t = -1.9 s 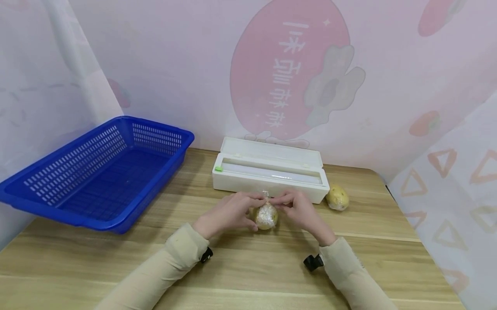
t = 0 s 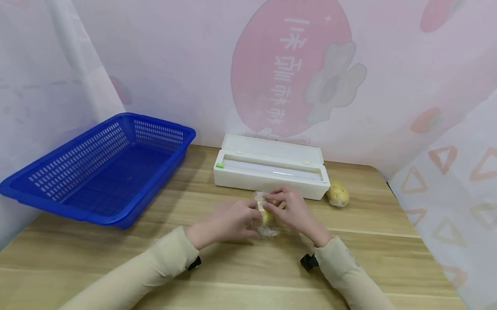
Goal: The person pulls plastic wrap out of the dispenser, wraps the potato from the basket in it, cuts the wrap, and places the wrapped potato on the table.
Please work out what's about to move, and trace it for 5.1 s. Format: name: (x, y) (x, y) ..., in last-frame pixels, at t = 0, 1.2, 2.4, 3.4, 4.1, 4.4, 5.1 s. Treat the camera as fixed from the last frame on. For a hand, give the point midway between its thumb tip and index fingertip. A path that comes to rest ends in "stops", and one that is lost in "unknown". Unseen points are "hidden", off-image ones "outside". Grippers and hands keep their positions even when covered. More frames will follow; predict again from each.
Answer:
left hand: (250, 228) (248, 208) (248, 210) (247, 210) (253, 214) (251, 212) (244, 210)
right hand: (254, 201) (255, 209) (251, 210) (254, 216) (260, 212) stops

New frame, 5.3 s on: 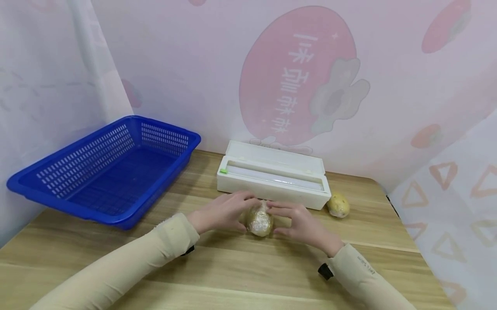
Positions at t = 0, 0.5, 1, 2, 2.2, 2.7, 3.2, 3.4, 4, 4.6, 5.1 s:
left hand: (244, 217) (249, 216) (249, 208) (254, 213) (252, 219) stops
right hand: (261, 220) (257, 218) (259, 215) (260, 207) (254, 215) (253, 219) stops

